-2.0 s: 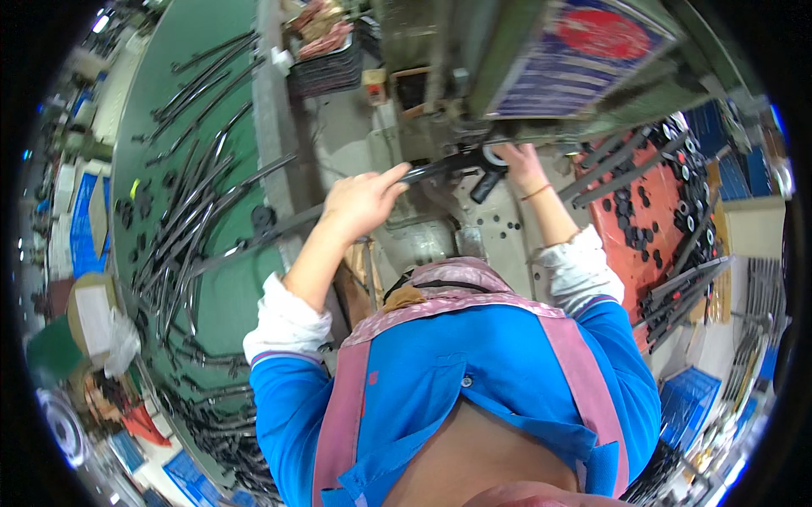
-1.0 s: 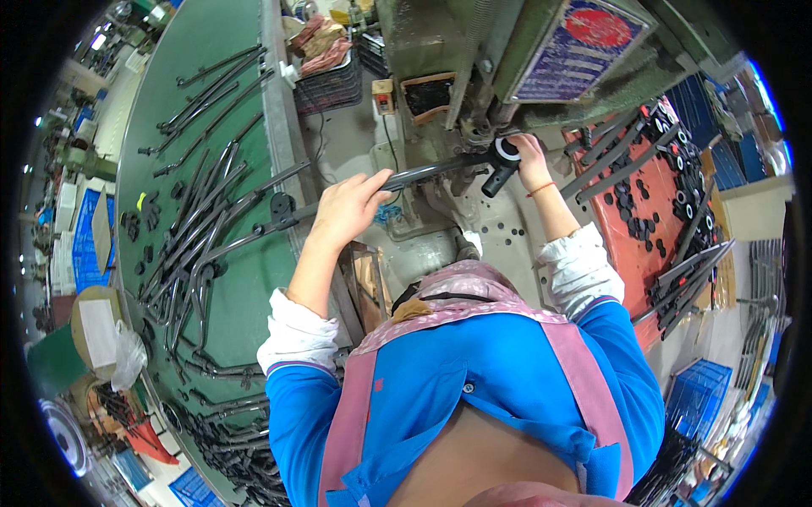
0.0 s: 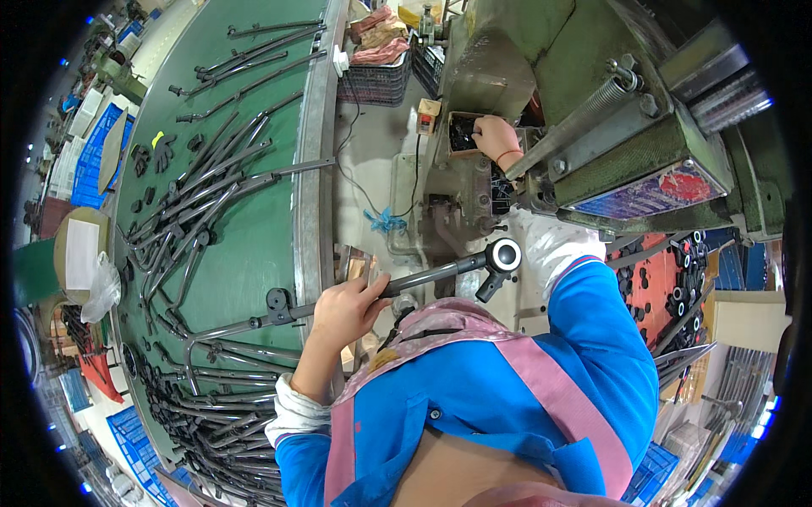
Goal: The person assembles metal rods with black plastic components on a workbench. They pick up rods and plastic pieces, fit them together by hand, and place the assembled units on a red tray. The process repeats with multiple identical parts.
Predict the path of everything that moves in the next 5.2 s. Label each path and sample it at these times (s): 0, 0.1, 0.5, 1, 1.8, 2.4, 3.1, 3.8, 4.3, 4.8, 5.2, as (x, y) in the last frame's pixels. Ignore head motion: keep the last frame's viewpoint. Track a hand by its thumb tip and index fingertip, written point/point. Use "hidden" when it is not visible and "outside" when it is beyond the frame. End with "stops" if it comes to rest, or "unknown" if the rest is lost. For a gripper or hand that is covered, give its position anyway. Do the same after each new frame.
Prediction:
long bent metal tube with round black-and-white hinge: (349, 297) (350, 295) (358, 295) (354, 287) (334, 278) (323, 261) (329, 262) (321, 272) (322, 273) (320, 281) (318, 281)
short bent metal tube with black end fitting: (254, 349) (254, 349) (254, 349) (254, 349) (254, 349) (282, 324) (313, 331) (313, 362) (318, 364) (329, 381) (331, 389)
left hand: (386, 302)/(386, 280) (388, 301)/(387, 279) (397, 299)/(395, 277) (398, 292)/(400, 268) (301, 333)/(308, 316) (317, 318)/(323, 295) (350, 328)/(353, 311) (347, 353)/(348, 333) (352, 358)/(354, 338) (350, 380)/(351, 357) (355, 390)/(350, 364)
right hand: (473, 135)/(478, 131) (472, 133)/(477, 131) (478, 131)/(479, 126) (501, 208)/(500, 202) (490, 279)/(483, 271) (483, 262)/(474, 252) (452, 255)/(443, 254) (443, 269)/(436, 266) (447, 265)/(437, 269) (446, 280)/(434, 280) (450, 284)/(436, 282)

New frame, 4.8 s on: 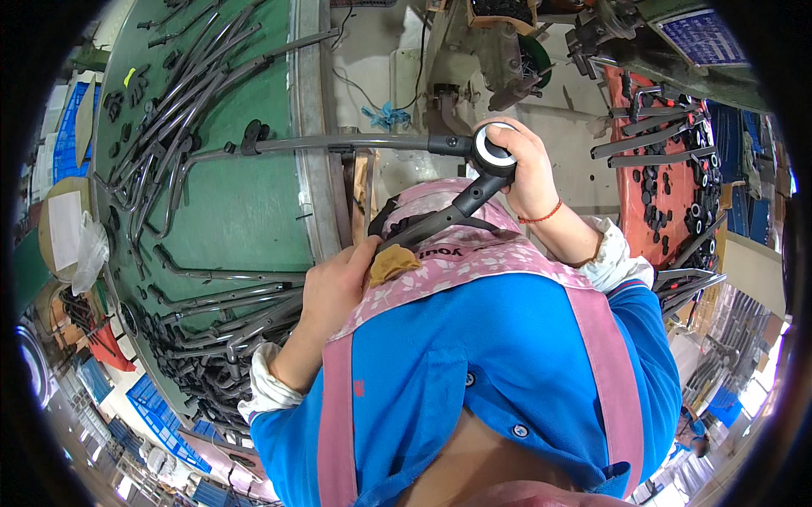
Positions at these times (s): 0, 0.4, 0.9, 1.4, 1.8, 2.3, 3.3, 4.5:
long bent metal tube with round black-and-white hinge: (332, 141) (329, 145) (325, 159) (367, 171) (418, 182) (431, 193) (399, 108) (367, 90)
short bent metal tube with black end fitting: (349, 270) (352, 280) (351, 300) (399, 326) (423, 328) (420, 331) (333, 272) (278, 210)
left hand: (374, 269)/(374, 239) (381, 281)/(373, 248) (377, 293)/(375, 266) (428, 306)/(417, 282) (453, 307)/(448, 286) (457, 321)/(426, 316) (398, 267)/(363, 251) (205, 208)/(220, 201)
right hand: (493, 129)/(476, 133) (496, 137)/(475, 138) (476, 172)/(464, 156) (514, 175)/(501, 167) (570, 204)/(542, 184) (574, 245)/(550, 248) (544, 235)/(493, 202) (511, 232)/(468, 190)

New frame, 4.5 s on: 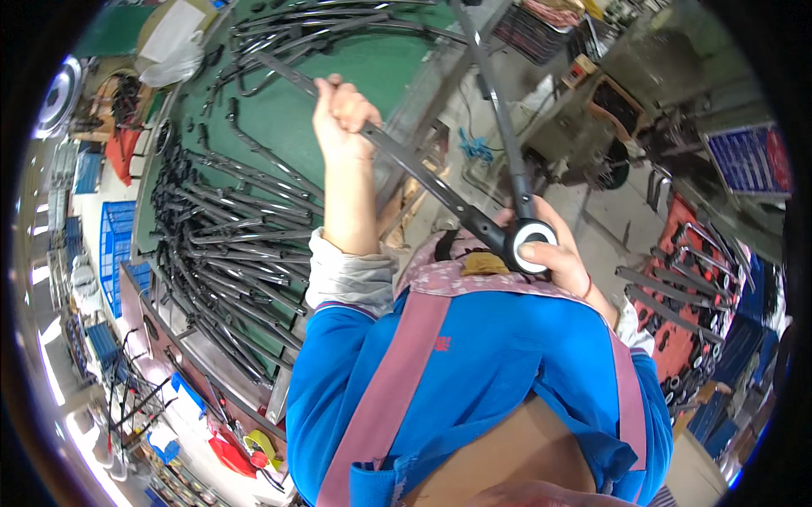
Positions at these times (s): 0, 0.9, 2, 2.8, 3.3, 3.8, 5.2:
long bent metal tube with round black-and-white hinge: (488, 82) (496, 83) outside (500, 0) outside (509, 12) (573, 38)
short bent metal tube with black end fitting: (362, 124) (361, 131) (365, 134) (336, 120) (292, 123) (286, 104) outside
left hand: (315, 80)/(332, 82) (316, 104)/(335, 106) (322, 115)/(345, 112) (285, 104)/(305, 102) (259, 143)/(270, 132) (256, 121)/(262, 112) outside
right hand: (524, 247)/(510, 204) (488, 232)/(475, 190) (469, 217)/(475, 173) (499, 190)/(490, 148) (548, 245)/(531, 176) (532, 251)/(521, 194) (544, 171)/(551, 171)

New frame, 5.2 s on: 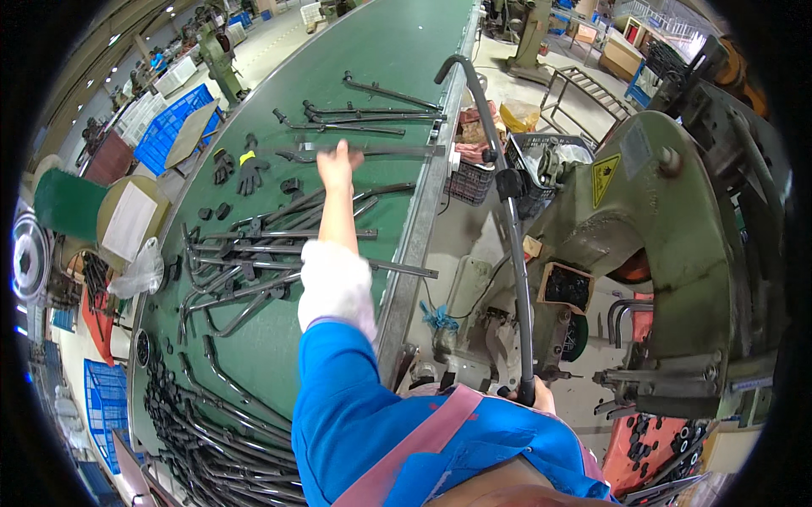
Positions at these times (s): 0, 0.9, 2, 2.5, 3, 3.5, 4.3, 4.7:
long bent metal tube with round black-and-white hinge: (514, 234) (429, 284) (411, 297) (444, 297) (428, 313) (405, 319) (354, 439) (387, 417)
short bent metal tube with black end fitting: (362, 153) hidden hidden hidden hidden hidden (403, 126) (403, 126)
short bent metal tube with black end fitting: (247, 395) (277, 408) (315, 397) (330, 408) (336, 415) (338, 424) (353, 447) (376, 420)
left hand: (343, 139)/(343, 144) (304, 435)/(309, 421) (365, 408)/(371, 391) (362, 415)/(367, 398) (360, 423)/(368, 407) (373, 431)/(385, 417) (384, 457)/(388, 450) (373, 416)/(394, 398)
right hand: (509, 391)/(515, 386) (505, 437)/(494, 411) (478, 432)/(451, 378) (493, 412)/(457, 361) (503, 415)/(452, 372) (471, 427)/(434, 386) (477, 499)/(436, 453) (513, 451)/(500, 425)

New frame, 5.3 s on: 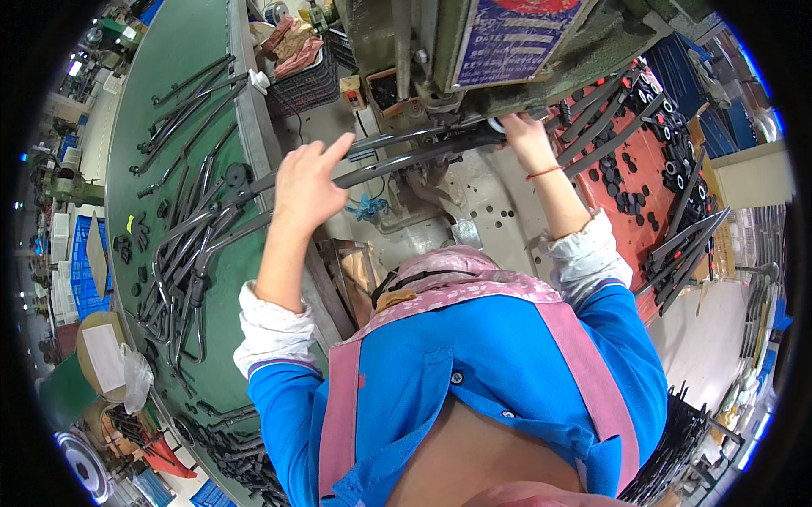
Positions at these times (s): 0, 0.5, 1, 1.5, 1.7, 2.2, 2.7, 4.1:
long bent metal tube with round black-and-white hinge: (311, 165) (323, 167) (320, 172) (315, 166) (320, 182) (306, 175) (309, 182) (366, 264)
short bent metal tube with black end fitting: (324, 189) (329, 192) (331, 198) (330, 190) (329, 204) (315, 201) (317, 207) (382, 288)
left hand: (332, 179)/(349, 137) (328, 196)/(338, 150) (330, 196)/(341, 150) (332, 186)/(337, 159) (334, 211)/(329, 197) (335, 213)/(334, 175) (323, 206)/(320, 174) (392, 279)/(395, 240)
right hand: (492, 107)/(488, 111) (466, 120)/(455, 101) (468, 118)/(463, 110) (477, 154)/(474, 129) (472, 133)/(465, 117) (476, 117)/(473, 113) (493, 104)/(486, 111) (409, 85)/(410, 82)

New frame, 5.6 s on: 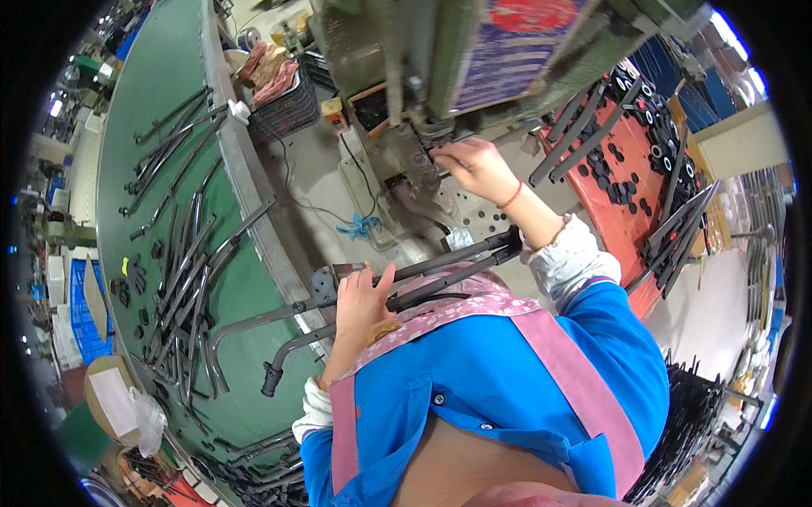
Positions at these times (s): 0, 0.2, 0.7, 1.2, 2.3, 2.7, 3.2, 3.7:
long bent metal tube with round black-and-white hinge: (374, 281) (385, 275) (499, 222) (515, 250) (535, 232) (514, 250) (458, 272) (451, 237)
short bent metal tube with black end fitting: (381, 308) (399, 301) (505, 247) (528, 265) (547, 249) (530, 268) (478, 293) (472, 260)
flat curved dark metal bar: (600, 133) (600, 133) (600, 133) (600, 133) (589, 73) (589, 157) (555, 179) (552, 154)
left hand: (388, 309)/(390, 266) (401, 302)/(405, 261) (496, 260)/(502, 209) (491, 289)/(483, 250) (509, 281)/(511, 241) (483, 306)/(479, 258) (446, 316)/(417, 261) (422, 227)/(416, 217)
right hand: (442, 162)/(436, 155) (435, 173)/(427, 166) (529, 236)/(526, 219) (568, 190)/(565, 180) (605, 80)/(594, 64) (548, 187)/(529, 179) (501, 218)/(483, 214) (493, 193)/(474, 188)

